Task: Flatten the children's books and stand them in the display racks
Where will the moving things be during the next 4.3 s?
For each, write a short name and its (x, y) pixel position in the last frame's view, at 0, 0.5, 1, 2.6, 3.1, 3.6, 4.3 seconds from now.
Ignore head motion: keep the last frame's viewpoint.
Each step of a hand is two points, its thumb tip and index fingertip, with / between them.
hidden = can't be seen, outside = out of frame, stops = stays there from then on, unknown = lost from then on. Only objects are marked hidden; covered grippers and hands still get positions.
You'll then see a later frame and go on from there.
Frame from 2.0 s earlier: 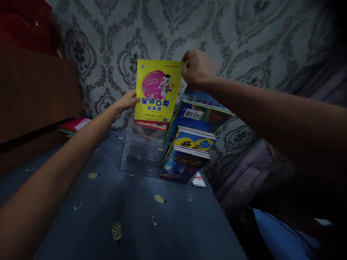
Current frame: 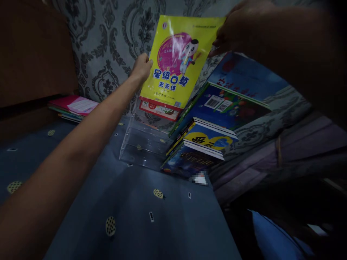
yellow children's workbook: (176, 62) (179, 64) (176, 68) (171, 77) (173, 76) stops
left hand: (151, 62)/(148, 63) (150, 61)/(148, 62) (152, 67)/(148, 68) (152, 80)/(153, 73) (154, 81)/(158, 71) (155, 88)/(158, 67) (161, 77)/(158, 70)

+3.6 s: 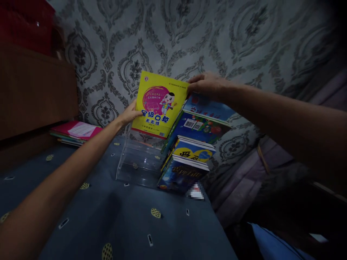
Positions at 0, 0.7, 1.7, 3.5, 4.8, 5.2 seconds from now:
left hand: (145, 115)/(146, 100) (149, 108)/(146, 102) (144, 95)/(142, 100) (146, 101)/(145, 97) (142, 104)/(144, 101) (140, 105)/(142, 105)
right hand: (185, 93)/(182, 92) (185, 97)/(187, 97) (188, 91)/(188, 94) (196, 90)/(194, 89) (192, 88)/(197, 90) (192, 90)/(197, 91)

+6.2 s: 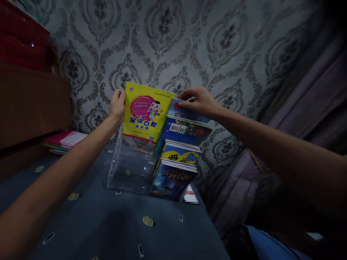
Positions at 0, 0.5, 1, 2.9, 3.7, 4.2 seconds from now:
left hand: (124, 85)/(127, 93) (123, 87)/(131, 96) (124, 85)/(132, 94) (130, 91)/(131, 97) (135, 100)/(128, 96) (133, 102)/(133, 102)
right hand: (176, 106)/(176, 103) (174, 104)/(178, 103) (171, 108)/(178, 103) (166, 105)/(175, 107) (170, 106)/(170, 96) (166, 102)/(170, 100)

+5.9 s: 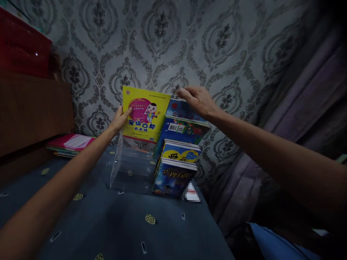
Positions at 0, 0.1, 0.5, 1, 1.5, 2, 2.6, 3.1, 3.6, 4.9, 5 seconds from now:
pink booklet: (73, 142) (73, 142) (73, 142) (78, 142) (76, 146) (72, 168) (69, 186) (71, 209) (119, 241) (145, 239) (145, 238)
left hand: (132, 106)/(130, 106) (130, 107)/(127, 107) (102, 151)/(100, 146) (88, 156)/(85, 145) (77, 160)/(82, 155) (63, 194)/(71, 187) (63, 173)/(59, 168) (66, 190)/(65, 181) (94, 232)/(88, 224) (108, 231)/(117, 211) (108, 234)/(117, 215)

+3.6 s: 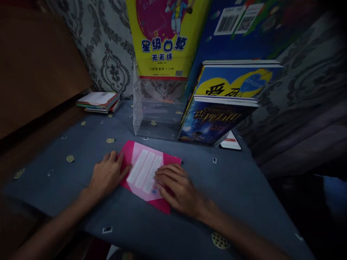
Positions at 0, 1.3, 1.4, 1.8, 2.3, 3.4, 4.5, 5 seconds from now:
pink booklet: (146, 172) (172, 173) (172, 173) (172, 173) (175, 174) (172, 177) (161, 181) (157, 174)
left hand: (128, 164)/(123, 159) (139, 165)/(144, 152) (139, 167)/(144, 154) (139, 167)/(143, 157) (139, 167)/(143, 157) (130, 195)/(139, 185) (148, 150)/(152, 149) (150, 146)/(155, 143)
right hand: (157, 181)/(152, 182) (148, 160)/(140, 158) (149, 157)/(141, 154) (152, 156)/(146, 149) (189, 165)/(181, 153) (205, 209)/(200, 178) (185, 221)/(175, 207) (174, 166)/(170, 155)

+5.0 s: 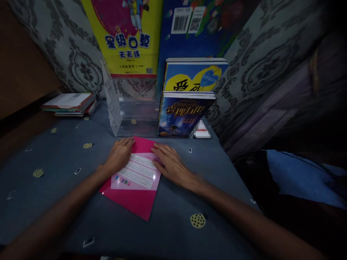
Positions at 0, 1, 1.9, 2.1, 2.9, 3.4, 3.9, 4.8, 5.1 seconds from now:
pink booklet: (136, 173) (115, 178) (117, 177) (117, 178) (120, 186) (122, 170) (125, 165) stops
left hand: (131, 146)/(136, 142) (153, 182)/(148, 174) (151, 175)/(147, 177) (149, 175)/(146, 178) (113, 169)/(117, 164) (104, 171)/(105, 167) (108, 168)/(109, 165) (128, 199)/(134, 194) (129, 198)/(135, 194)
right hand: (155, 162)/(151, 152) (166, 158)/(159, 155) (166, 159)/(158, 154) (166, 160)/(159, 155) (152, 187)/(142, 179) (140, 165)/(137, 156) (141, 168)/(136, 159) (150, 194)/(137, 188) (151, 194)/(138, 185)

